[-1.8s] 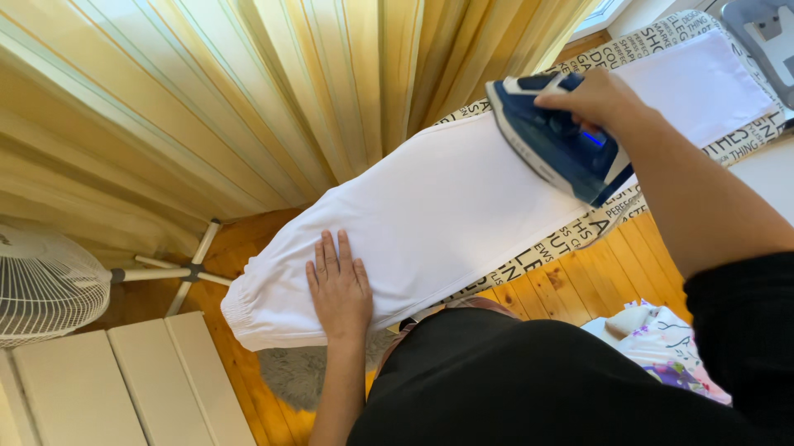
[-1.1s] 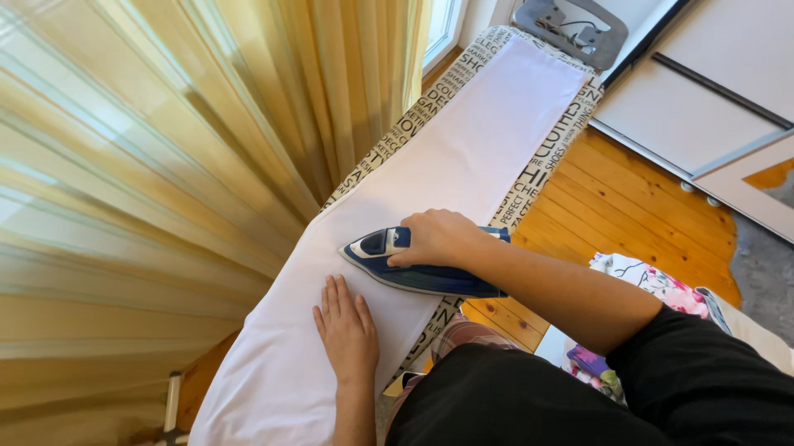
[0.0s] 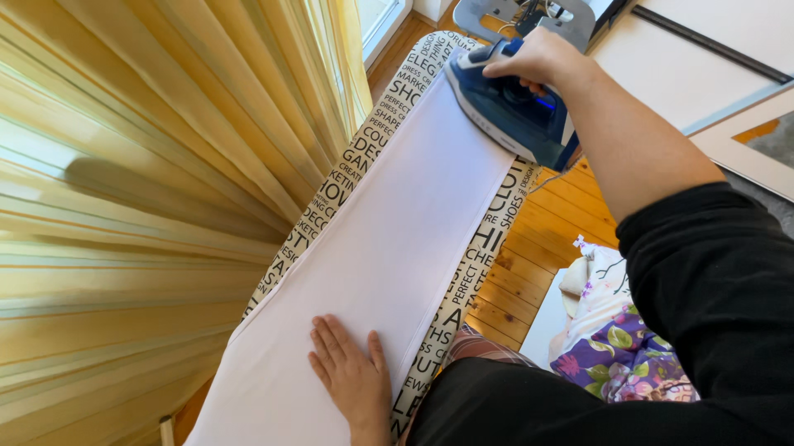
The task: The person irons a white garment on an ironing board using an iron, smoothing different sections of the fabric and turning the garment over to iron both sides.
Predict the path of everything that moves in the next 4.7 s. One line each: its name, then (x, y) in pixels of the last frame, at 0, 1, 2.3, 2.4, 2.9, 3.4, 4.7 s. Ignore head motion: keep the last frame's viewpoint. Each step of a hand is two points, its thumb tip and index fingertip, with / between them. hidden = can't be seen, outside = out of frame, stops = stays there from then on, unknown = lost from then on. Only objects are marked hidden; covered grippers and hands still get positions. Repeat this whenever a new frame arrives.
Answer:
blue and white steam iron: (515, 107) (509, 95) (444, 233) (445, 237) (435, 260) (415, 293) outside
left hand: (376, 334)/(331, 317) (444, 314)/(429, 280) (427, 315)/(425, 303) (421, 320)/(422, 316) (389, 376)/(399, 384) outside outside
right hand: (484, 74)/(522, 82) (480, 72)/(515, 76) (441, 265)/(421, 226) (444, 270)/(423, 233) (450, 297)/(414, 259) (443, 332)/(400, 299) outside

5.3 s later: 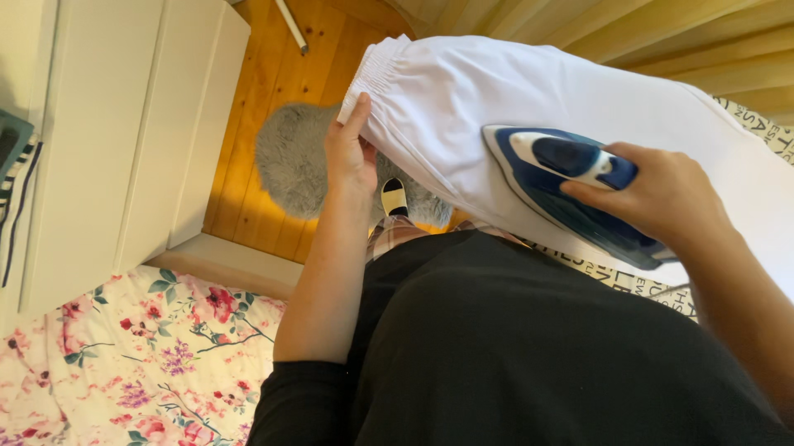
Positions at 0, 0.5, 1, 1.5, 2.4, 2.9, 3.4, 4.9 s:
blue and white steam iron: (586, 192) (508, 146) (582, 213) (696, 126) (708, 250) outside outside hidden
white trousers: (614, 121) (657, 154) (653, 171) (570, 177) (570, 177) (570, 177) (570, 177) (578, 163)
left hand: (366, 97)/(363, 93) (370, 101)/(366, 103) (410, 105)/(409, 73) (523, 160)/(529, 105) (568, 200)/(592, 154) (610, 205)/(628, 160) unknown
right hand: (566, 184)/(593, 173) (475, 147)/(506, 115) (558, 211)/(580, 182) (700, 69)/(729, 94) (734, 219)/(739, 234) outside outside unknown

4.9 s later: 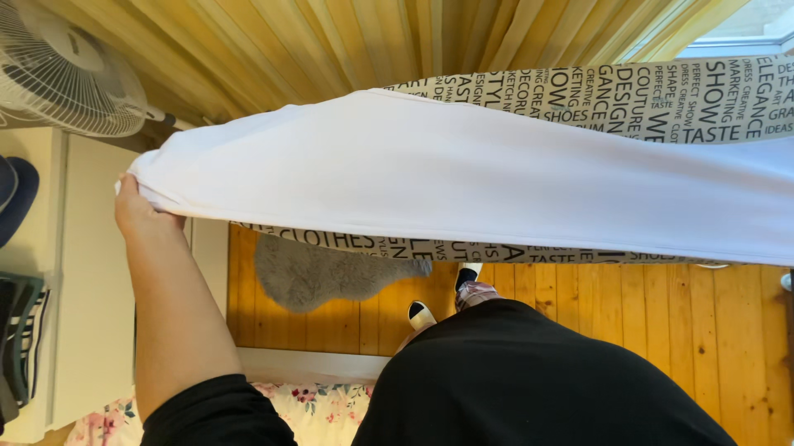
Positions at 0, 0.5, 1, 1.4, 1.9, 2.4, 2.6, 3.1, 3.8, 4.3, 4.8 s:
white trousers: (447, 173) (375, 213) (380, 238) (317, 206) (282, 196) (259, 158) (267, 128) (348, 127) (494, 188) (527, 167) (522, 170)
left hand: (118, 171)/(137, 165) (13, 254)/(39, 213) (159, 291)/(162, 281) (176, 265)/(156, 252) (334, 171)/(308, 162) (308, 173)/(305, 167) (291, 182)/(283, 181) (287, 182)/(294, 184) (353, 215)/(357, 216) (499, 239)/(507, 228) (531, 231)/(550, 218)

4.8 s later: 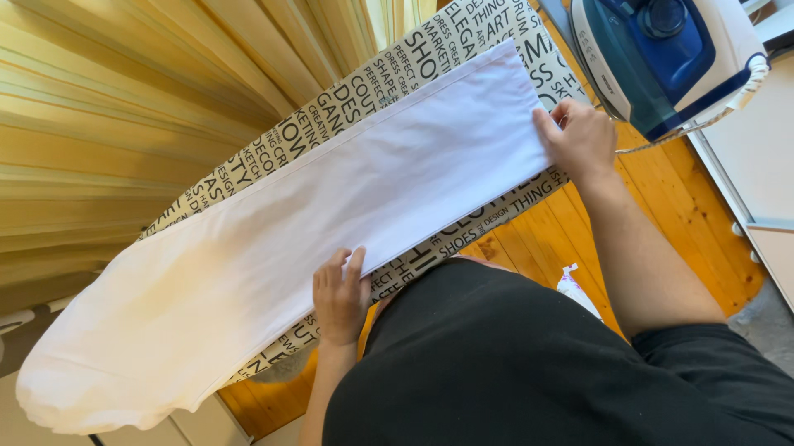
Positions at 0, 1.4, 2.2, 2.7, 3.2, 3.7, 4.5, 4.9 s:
blue and white steam iron: (664, 59) (653, 47) (519, 198) (497, 155) (517, 172) (517, 199) (488, 169) (475, 224)
white trousers: (304, 235) (195, 283) stops
left hand: (359, 269)/(362, 254) (455, 218)/(454, 178) (446, 189)/(429, 142) (444, 195)/(426, 145) (442, 196)/(425, 147) (439, 194)/(420, 145) (435, 191)/(416, 144) (419, 175)/(397, 133)
right hand: (536, 109)/(553, 125) outside (495, 166)/(520, 137) (477, 106)/(508, 112) (501, 122)/(528, 141) (502, 142)/(527, 168) (467, 122)/(500, 144) (451, 184)/(481, 189)

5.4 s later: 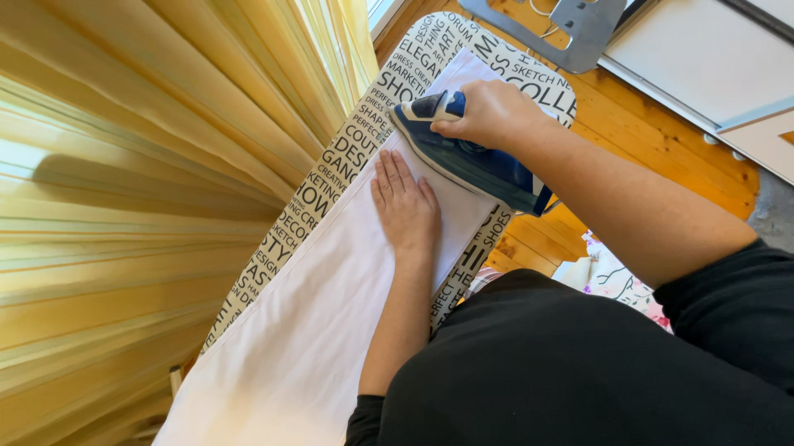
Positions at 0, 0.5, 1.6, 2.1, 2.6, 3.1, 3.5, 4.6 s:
blue and white steam iron: (471, 151) (506, 119) (428, 183) (385, 225) (352, 261) (322, 292) (406, 213) (510, 121)
left hand: (422, 178)/(393, 153) (422, 180)/(392, 155) (321, 218)/(317, 237) (302, 230)/(300, 256) (270, 254)/(273, 277) (229, 301)/(236, 301) (329, 247)/(323, 242) (429, 187)/(392, 178)
right hand: (434, 124)/(478, 122) (470, 94)/(517, 94) (392, 205)/(390, 154) (352, 248)/(361, 217) (318, 286)/(328, 250) (289, 326)/(303, 289) (367, 240)/(383, 206) (489, 135)/(468, 106)

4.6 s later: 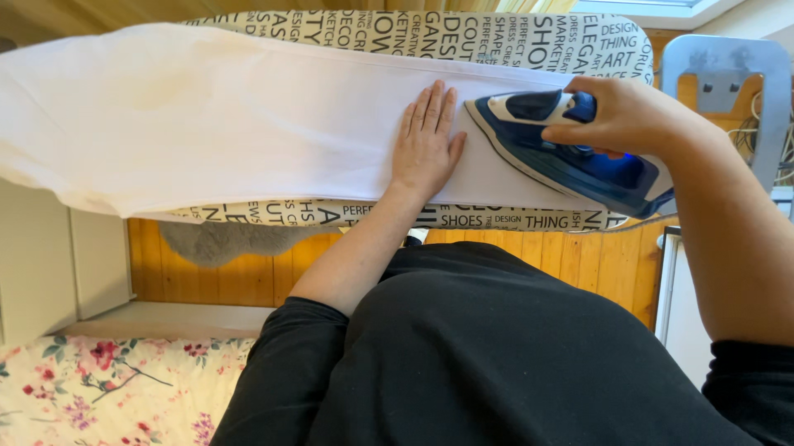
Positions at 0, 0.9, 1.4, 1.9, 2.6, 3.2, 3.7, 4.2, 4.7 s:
blue and white steam iron: (571, 149) (441, 189) (342, 185) (209, 187) (283, 175) (347, 171) (170, 170) (301, 172) (391, 167)
white trousers: (254, 118) (254, 118) (254, 118) (154, 112) (211, 127) (222, 128) (180, 88) (225, 121) (228, 128)
left hand: (464, 132)/(451, 90) (317, 114)/(277, 84) (238, 123)/(193, 99) (115, 212)/(113, 211) (161, 197)/(184, 195) (159, 200)/(182, 212) (155, 216)/(163, 220) (144, 216)/(150, 220) (141, 218)/(146, 217)
right hand: (545, 135)/(564, 103) (423, 199)/(434, 163) (314, 199)/(330, 162) (171, 210)/(195, 167) (265, 185)/(281, 151) (333, 181)/(342, 145) (135, 185)/(158, 156) (279, 181)/(299, 144) (372, 169)/(391, 136)

